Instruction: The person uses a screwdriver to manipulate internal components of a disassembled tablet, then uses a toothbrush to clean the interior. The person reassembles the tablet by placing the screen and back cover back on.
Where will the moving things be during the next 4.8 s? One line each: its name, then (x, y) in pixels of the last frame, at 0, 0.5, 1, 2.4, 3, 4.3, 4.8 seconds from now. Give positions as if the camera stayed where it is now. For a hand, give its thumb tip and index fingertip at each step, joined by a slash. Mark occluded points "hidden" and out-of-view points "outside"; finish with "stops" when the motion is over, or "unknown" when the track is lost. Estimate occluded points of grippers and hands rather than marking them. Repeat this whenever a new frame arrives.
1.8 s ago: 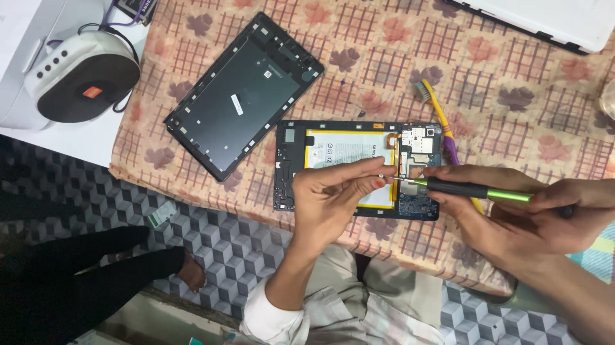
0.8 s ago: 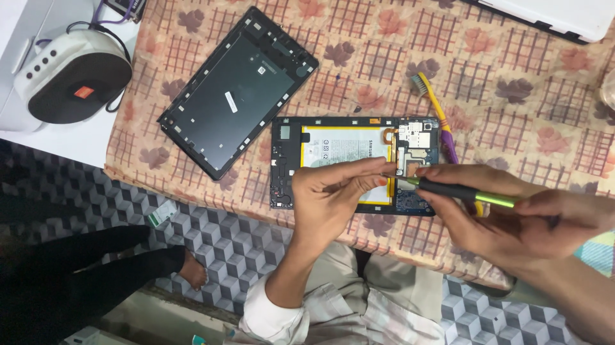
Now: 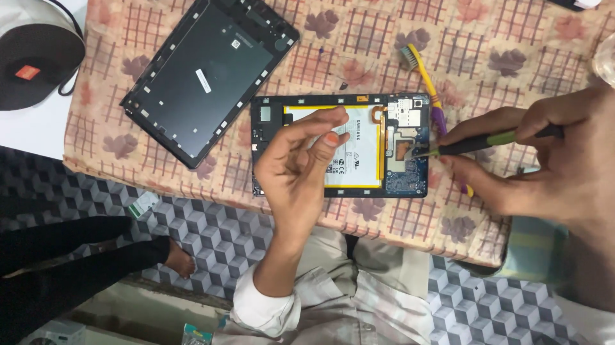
green and black screwdriver: (488, 141) (483, 138) (481, 141) (451, 141) (460, 131) (465, 128) (450, 134)
left hand: (332, 138)/(330, 124) (334, 142)/(336, 137) (335, 145)/(335, 142) (341, 146)/(339, 156) (340, 148)/(338, 160) stops
right hand: (460, 159)/(506, 135) (460, 152)/(522, 115) (456, 157)/(514, 114) (436, 165)/(431, 143) (432, 147)/(456, 121) (449, 160)/(451, 143) (440, 154)/(460, 108)

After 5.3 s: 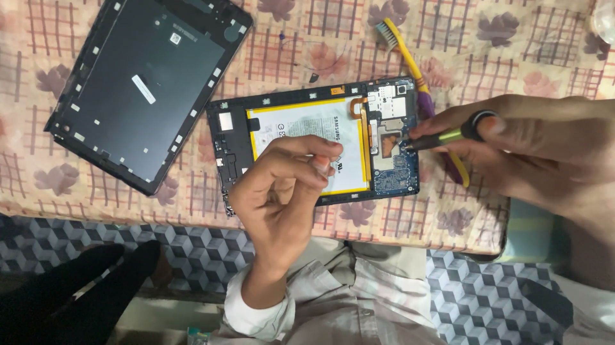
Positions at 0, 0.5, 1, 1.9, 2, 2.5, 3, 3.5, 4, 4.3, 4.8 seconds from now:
green and black screwdriver: (447, 136) (444, 145) (448, 144) (456, 134) (457, 127) (469, 148) (450, 147) (448, 137) (455, 129) (465, 131) (489, 135)
left hand: (319, 165)/(319, 183) (320, 168)/(320, 182) (325, 170)/(325, 188) (326, 170)/(326, 184) (323, 171)/(322, 184) (336, 169)/(332, 188) (329, 171)/(328, 185) (329, 170)/(327, 184) (332, 170)/(327, 187) (339, 172)/(335, 191) (345, 170)/(339, 190)
right hand: (458, 148)/(433, 129) (447, 159)/(443, 145) (472, 155)/(444, 150) (437, 157)/(440, 123) (441, 157)/(434, 126) (500, 137)/(450, 146) (430, 170)/(434, 152) (433, 162)/(446, 148) (460, 152)/(451, 151) (453, 115)/(431, 133) (462, 142)/(428, 155)

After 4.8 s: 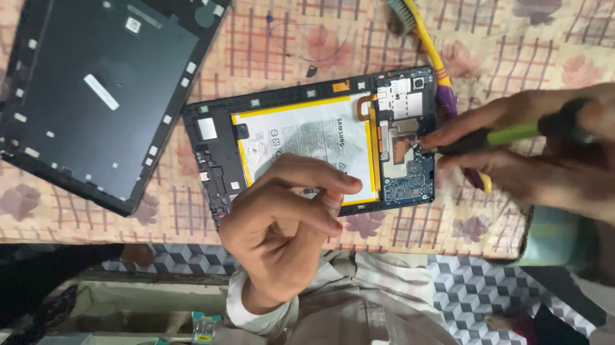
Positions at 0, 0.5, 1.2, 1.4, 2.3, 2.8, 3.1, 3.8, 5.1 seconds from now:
green and black screwdriver: (502, 136) (487, 132) (467, 135) (463, 162) (474, 175) (465, 162) (505, 88) (519, 74) (532, 152)
opened tablet with exposed battery: (313, 146) (313, 146) (292, 160) (300, 167) (303, 166) (302, 171) (298, 178) stops
left hand: (337, 197)/(329, 221) (331, 197)/(323, 220) (357, 214)/(330, 153) (363, 242)/(330, 147) (361, 240)/(333, 146) (365, 241)/(336, 151) (73, 191)/(49, 171) (71, 114)/(68, 105) (358, 197)/(365, 196)
right hand: (471, 146)/(429, 157) (483, 149)/(438, 135) (453, 175)/(421, 153) (450, 191)/(431, 160) (479, 183)/(455, 168) (450, 187)/(460, 154) (449, 140)/(483, 91) (472, 104)/outside (479, 169)/(508, 124)

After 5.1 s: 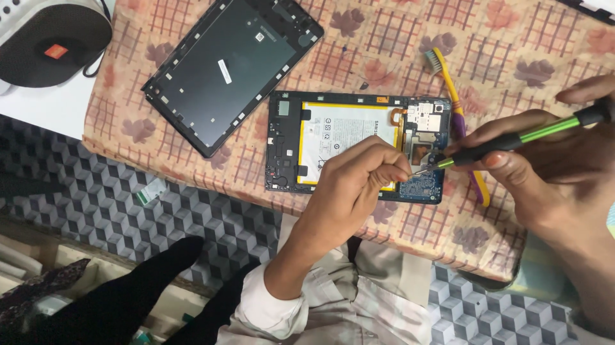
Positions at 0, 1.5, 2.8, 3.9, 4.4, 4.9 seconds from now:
green and black screwdriver: (519, 139) (520, 120) (497, 186) (502, 200) (503, 176) (505, 166)
left hand: (393, 169)/(399, 166) (394, 185)/(395, 171) (376, 163)/(383, 149) (385, 171)/(391, 163) (388, 166)/(376, 118) (386, 167)/(379, 130)
right hand: (484, 150)/(504, 119) (511, 125)/(560, 85) (475, 188)/(527, 173) (474, 206)/(530, 199) (487, 184)/(560, 116) (479, 173)/(521, 135)

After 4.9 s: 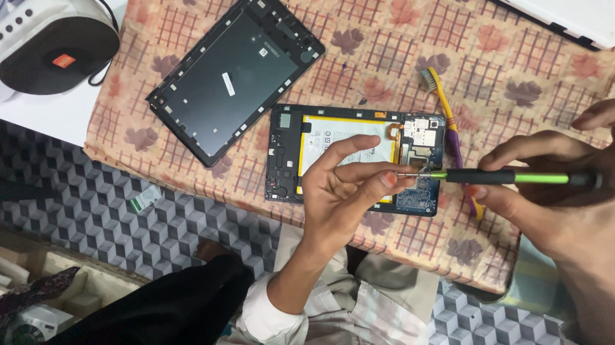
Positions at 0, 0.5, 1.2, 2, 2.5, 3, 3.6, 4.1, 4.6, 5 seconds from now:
green and black screwdriver: (500, 177) (530, 180) (527, 194) (531, 183) (534, 129) (524, 125) (488, 143) (473, 144) (460, 145) (456, 152)
opened tablet with exposed battery: (355, 160) (355, 160) (355, 160) (355, 160) (355, 160) (352, 164) (351, 174) (348, 177) stops
left hand: (387, 175)/(380, 140) (393, 191)/(386, 150) (397, 196)/(395, 157) (379, 174)/(380, 126) (383, 171)/(371, 134) (423, 222)/(401, 142) (422, 229)/(401, 174) (419, 230)/(399, 177) (417, 233)/(397, 178) (418, 228)/(392, 170)
right hand: (475, 183)/(515, 148) (518, 182)/(519, 168) (500, 189)/(499, 172) (487, 181)/(498, 168) (490, 149)/(529, 109) (493, 144)/(584, 110) (463, 159)/(529, 111) (453, 158)/(514, 122) (443, 165)/(488, 113) (447, 169)/(475, 125)

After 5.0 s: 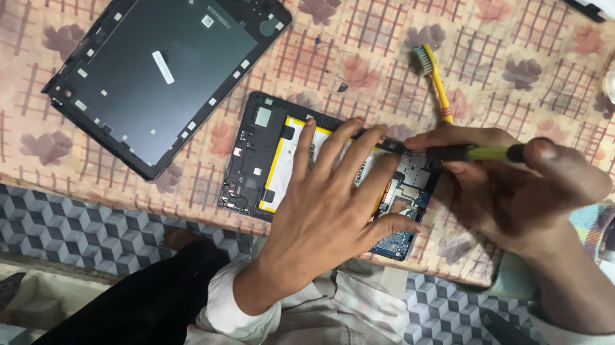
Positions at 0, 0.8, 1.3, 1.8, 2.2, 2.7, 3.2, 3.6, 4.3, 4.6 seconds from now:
green and black screwdriver: (476, 153) (468, 148) (480, 116) (470, 139) (463, 128) (455, 148) (465, 122) (473, 126) (477, 126) (480, 126)
opened tablet with exposed battery: (329, 175) (329, 172) (332, 171) (331, 171) (334, 173) (331, 171) (335, 170) (340, 169) stops
left hand: (416, 233)/(384, 161) (415, 242)/(385, 146) (360, 195)/(380, 123) (384, 197)/(378, 116) (387, 196)/(377, 119) (383, 195)/(376, 120) (385, 195)/(380, 120) (387, 194)/(383, 120) stops
right hand: (455, 166)/(518, 128) (436, 179)/(437, 141) (442, 140)/(496, 85) (440, 162)/(450, 124) (440, 160)/(454, 127) (418, 165)/(418, 150) (436, 158)/(436, 138) (442, 155)/(478, 102) (443, 151)/(458, 122) (439, 144)/(474, 92)

